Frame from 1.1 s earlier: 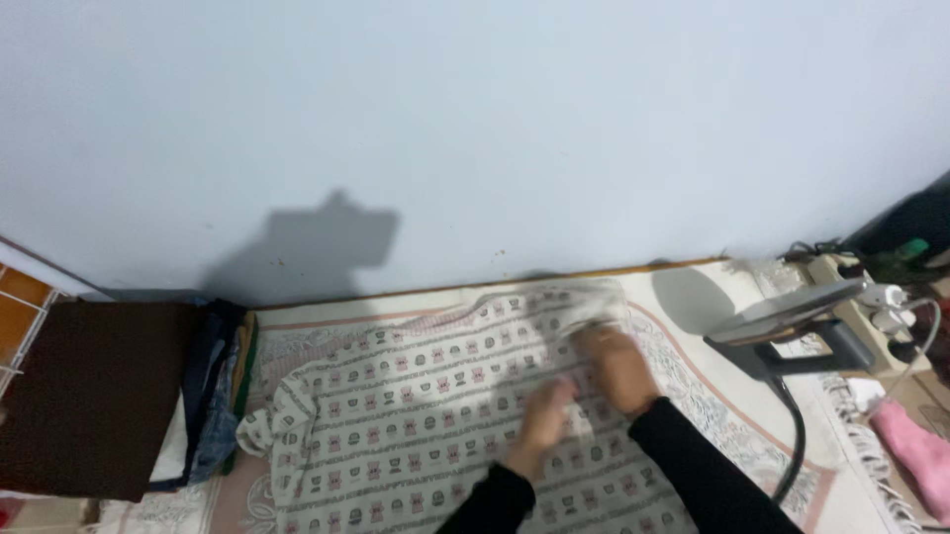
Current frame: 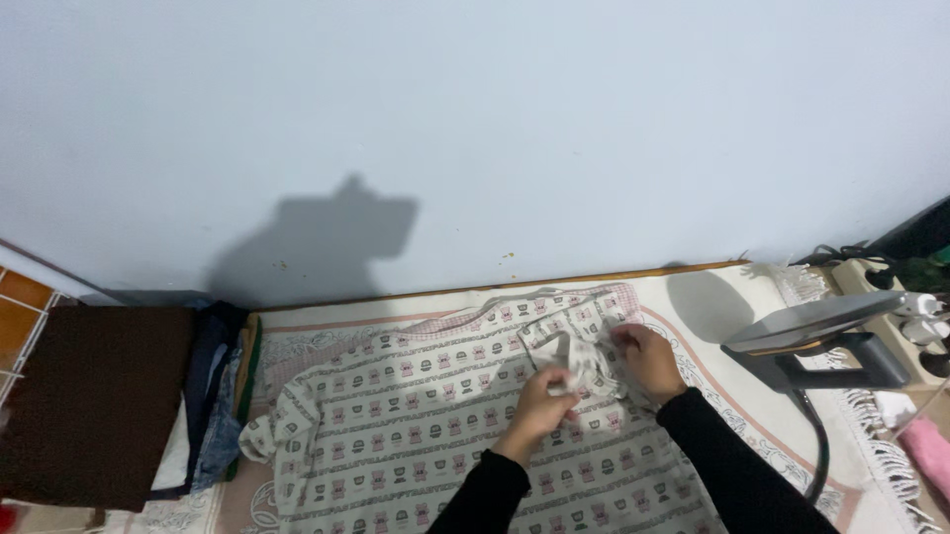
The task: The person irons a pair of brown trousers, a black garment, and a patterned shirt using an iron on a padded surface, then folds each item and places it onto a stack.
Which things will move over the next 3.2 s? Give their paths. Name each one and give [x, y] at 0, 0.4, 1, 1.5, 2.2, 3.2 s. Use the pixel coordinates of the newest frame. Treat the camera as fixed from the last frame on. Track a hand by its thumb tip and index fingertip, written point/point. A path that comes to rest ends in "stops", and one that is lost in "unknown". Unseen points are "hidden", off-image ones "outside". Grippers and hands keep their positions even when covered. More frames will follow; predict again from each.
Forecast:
white patterned shirt: [475, 438] [472, 438] [475, 443] [511, 455] [470, 437] [486, 445]
left hand: [577, 394]/[567, 377] [579, 411]/[583, 407] [563, 430]/[561, 432] [357, 445]/[334, 445] [254, 463]/[259, 460] [317, 473]/[319, 475]
right hand: [631, 347]/[615, 333] [615, 343]/[611, 329] [585, 353]/[599, 317] [522, 347]/[529, 325] [275, 400]/[276, 401] [356, 395]/[362, 394]

